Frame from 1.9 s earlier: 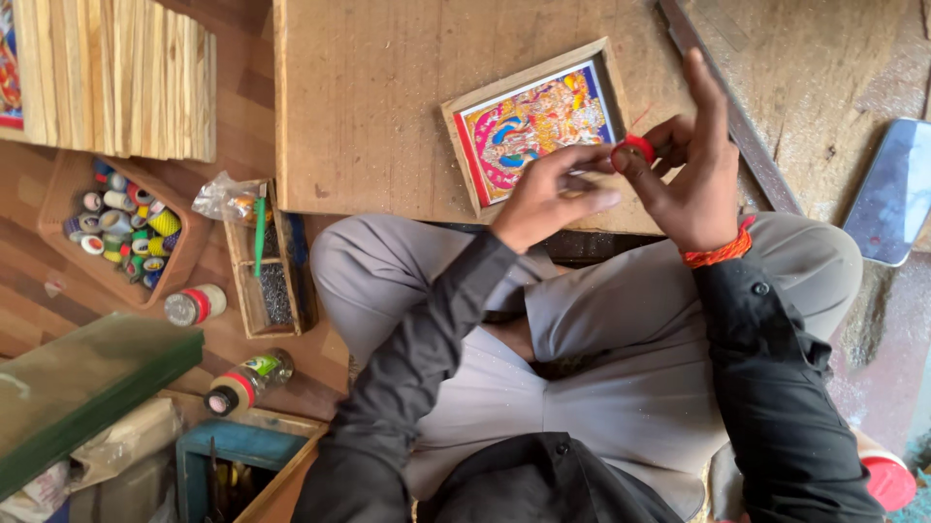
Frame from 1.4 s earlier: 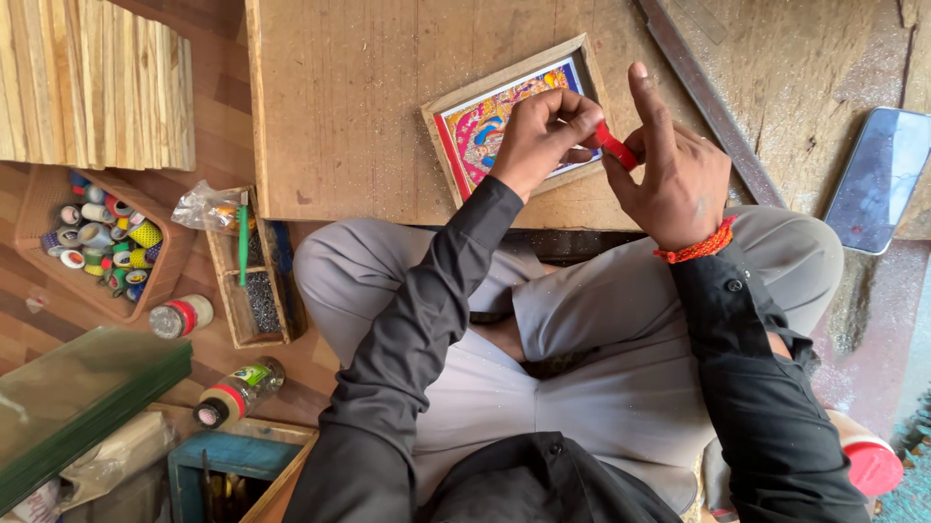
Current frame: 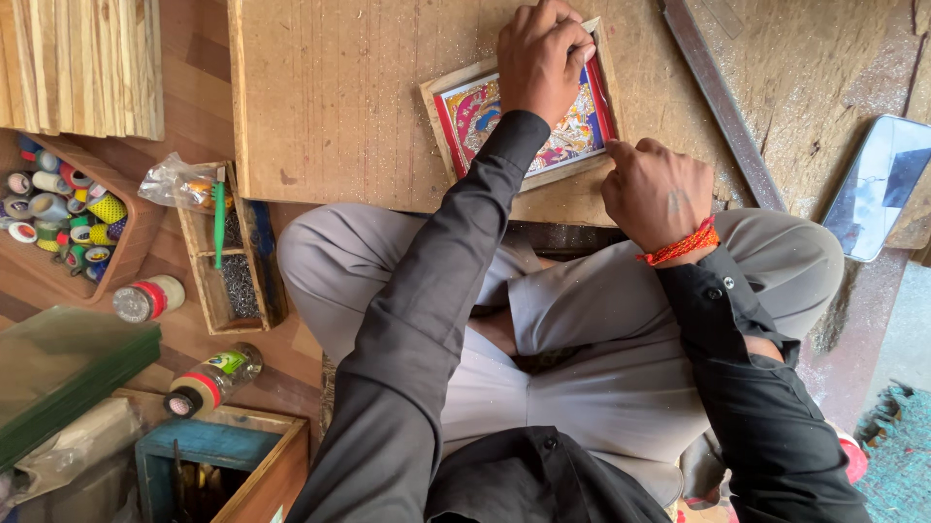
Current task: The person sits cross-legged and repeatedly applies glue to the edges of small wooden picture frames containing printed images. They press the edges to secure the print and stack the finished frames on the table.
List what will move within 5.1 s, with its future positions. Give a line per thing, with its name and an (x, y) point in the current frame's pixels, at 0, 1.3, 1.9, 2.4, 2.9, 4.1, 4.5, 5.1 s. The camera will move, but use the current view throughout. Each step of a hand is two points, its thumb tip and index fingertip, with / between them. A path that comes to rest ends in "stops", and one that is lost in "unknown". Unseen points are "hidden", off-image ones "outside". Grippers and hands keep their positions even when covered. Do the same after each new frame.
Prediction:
red tape roll: hidden (605, 183) (605, 180) (613, 190) (606, 190) (607, 194) (737, 134) (713, 134)
wooden frame with deity print: (521, 113) (502, 136) (504, 134) (508, 132) (504, 135) (504, 135) (515, 133) outside
left hand: (592, 43)/(579, 50) (539, 147)/(589, 159) (540, 103)/(562, 68) (534, 140)/(545, 118) (558, 161)/(577, 134) (570, 161)/(562, 158) (605, 159)/(603, 128) outside
right hand: (618, 173)/(611, 146) (598, 197)/(603, 137) (586, 204)/(605, 139) (727, 35)/(728, 30) (591, 160)/(585, 155) (606, 208)/(605, 151) (745, 121)/(804, 88) (724, 122)/(781, 78)

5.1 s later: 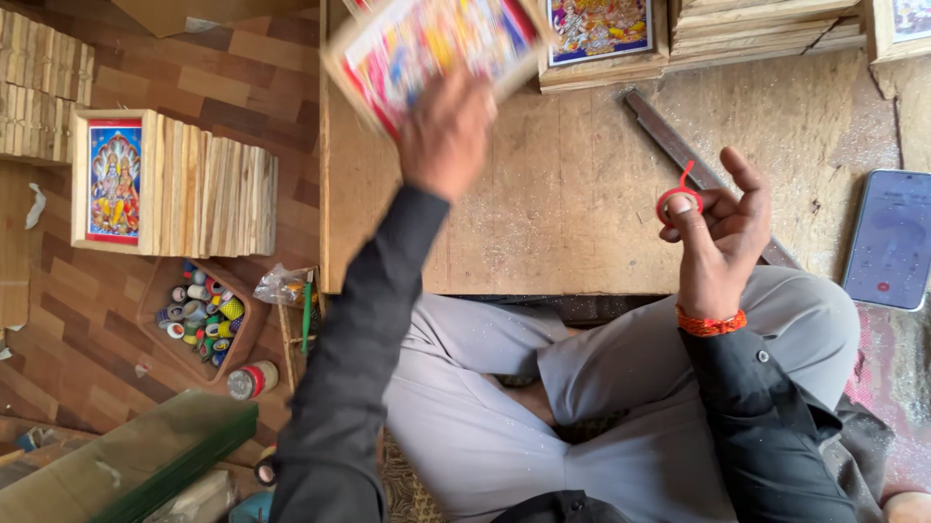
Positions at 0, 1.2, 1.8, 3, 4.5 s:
red tape roll: (679, 205) (694, 198) (709, 193) (621, 248) (618, 244)
wooden frame with deity print: (436, 51) outside hidden hidden hidden
wooden frame with deity print: hidden (505, 206) (536, 222) (514, 228) (517, 228)
left hand: (482, 106)/(481, 82) (443, 222)/(450, 219) (474, 262)/(472, 250) (556, 163)/(548, 165) (608, 215)/(566, 138)
right hand: (681, 195)/(729, 154) (694, 188)/(753, 149) (709, 187)/(767, 148) (616, 247)/(613, 238) (608, 257)/(609, 215)

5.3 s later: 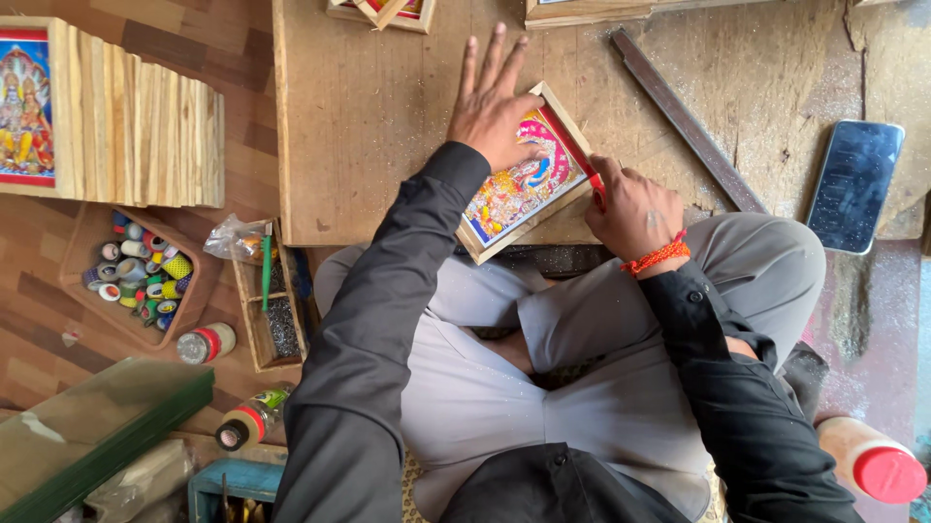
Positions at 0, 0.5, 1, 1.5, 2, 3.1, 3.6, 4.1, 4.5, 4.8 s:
red tape roll: (598, 187) (597, 186) (596, 184) (610, 192) (620, 179) (594, 166) (597, 162) (600, 165) (613, 187) hidden
small thin cutting blade: hidden hidden hidden hidden (584, 139) hidden (613, 131) stops
left hand: (538, 150)/(530, 112) (658, 131)/(658, 119) (570, 119)/(562, 118) (558, 178)/(573, 168) (569, 149)/(576, 135) (558, 209)/(557, 180) (554, 217)/(547, 192) (554, 164)/(567, 167) (529, 97)/(518, 107) (530, 106)/(518, 113)
right hand: (595, 200)/(594, 159) (588, 212)/(597, 199) (595, 200)/(596, 157) (603, 194)/(594, 156) (621, 172)/(650, 117) (586, 170)/(641, 102) (585, 167)/(643, 101) (589, 168)/(620, 115) (599, 182)/(602, 177) (603, 189)/(585, 169)

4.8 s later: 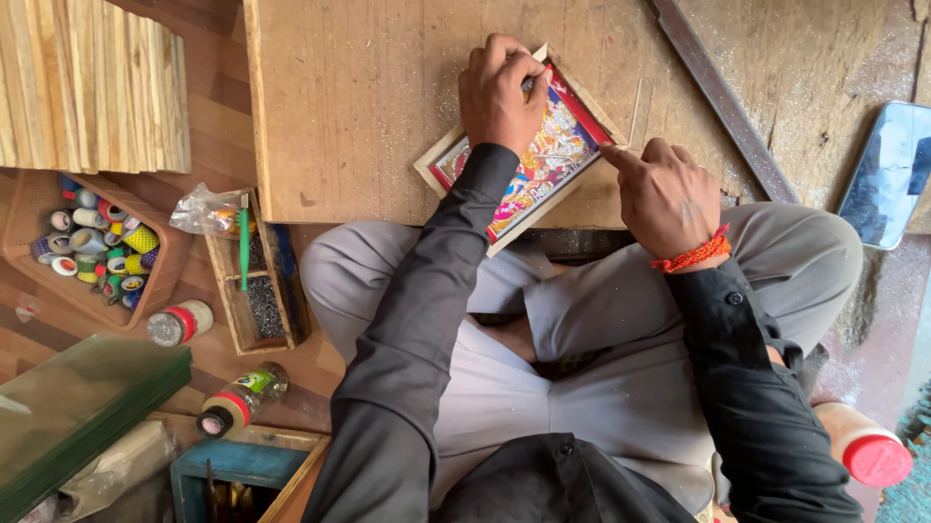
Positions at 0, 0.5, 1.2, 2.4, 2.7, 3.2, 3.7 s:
left hand: (545, 72)/(533, 80) (546, 72)/(533, 80) (544, 71)/(532, 80) (562, 158)/(589, 145) (547, 131)/(587, 133) (595, 75)/(621, 70) (594, 94)/(592, 85)
right hand: (625, 172)/(605, 149) (624, 168)/(605, 145) (627, 171)/(605, 145) (622, 181)/(611, 130) stops

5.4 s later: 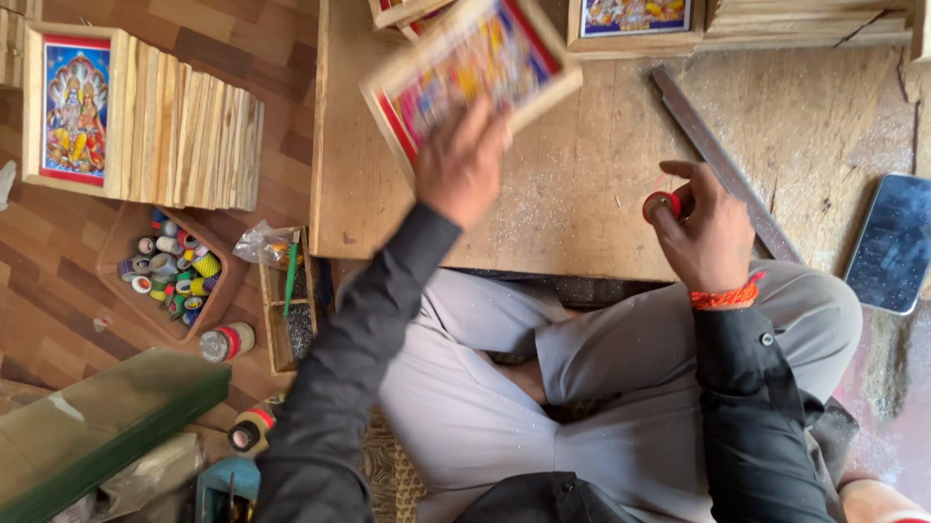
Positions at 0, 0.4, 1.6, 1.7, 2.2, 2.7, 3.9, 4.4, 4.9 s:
red tape roll: (662, 208) (660, 206) (726, 172) (731, 170) (661, 190) (614, 218) (632, 226) (642, 245) hidden
wooden frame with deity print: (470, 80) outside outside outside hidden hidden hidden hidden hidden
wooden frame with deity print: hidden hidden (536, 145) (556, 201) (529, 230) (522, 226) (522, 226) (522, 226) (536, 229)
left hand: (500, 138)/(503, 108) outside (464, 191)/(459, 182) (466, 223)/(465, 210) (486, 267)/(505, 244) (583, 232)/(596, 214) (592, 209)/(591, 211) (571, 141)/(574, 128) (565, 144)/(572, 137)
right hand: (659, 205)/(668, 170) (654, 202)/(667, 165) (727, 160)/(779, 123) (731, 159)/(781, 124) (654, 184)/(706, 131) (605, 220)/(654, 149) (614, 228)/(632, 217) (633, 238)/(636, 236) (634, 251)/(621, 223)

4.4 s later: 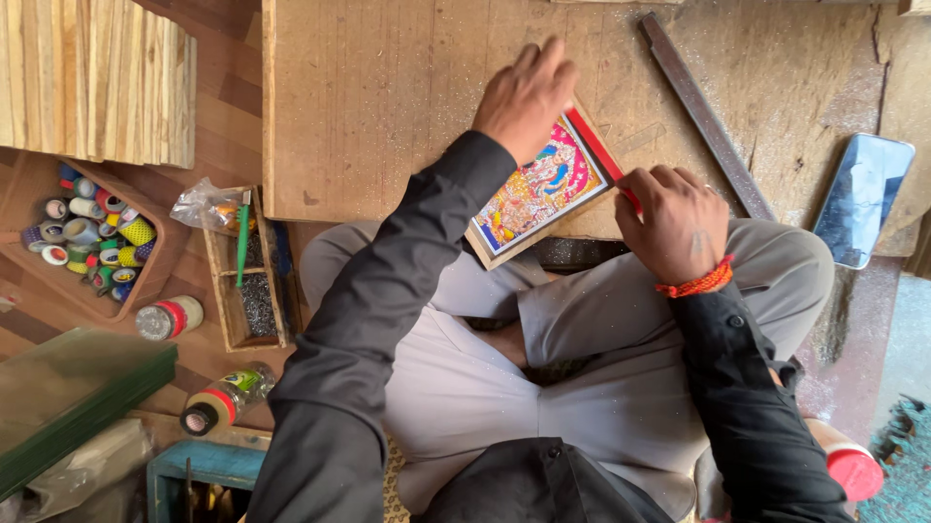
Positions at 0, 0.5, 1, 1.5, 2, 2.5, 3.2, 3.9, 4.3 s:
red tape roll: (631, 199) hidden hidden hidden hidden (627, 198) (616, 196) (602, 192) (602, 191)
wooden frame with deity print: (529, 182) (533, 180) (532, 180) (528, 182) (528, 181) (529, 167) (524, 166) (515, 164) (514, 160)
left hand: (555, 92)/(559, 77) (547, 95)/(555, 87) (547, 97)/(557, 85) (550, 94)/(558, 83) (554, 94)/(560, 88) (579, 184)/(606, 179) (542, 134)/(560, 97) (527, 115)/(550, 101) (554, 186)/(575, 169)
right hand: (622, 192)/(626, 190) (620, 207)/(606, 178) (621, 203)/(607, 177) (624, 202)/(610, 179) (623, 204)/(608, 180) (622, 207)/(627, 164) (615, 211)/(615, 155) (603, 211)/(607, 153) (603, 213)/(607, 153)

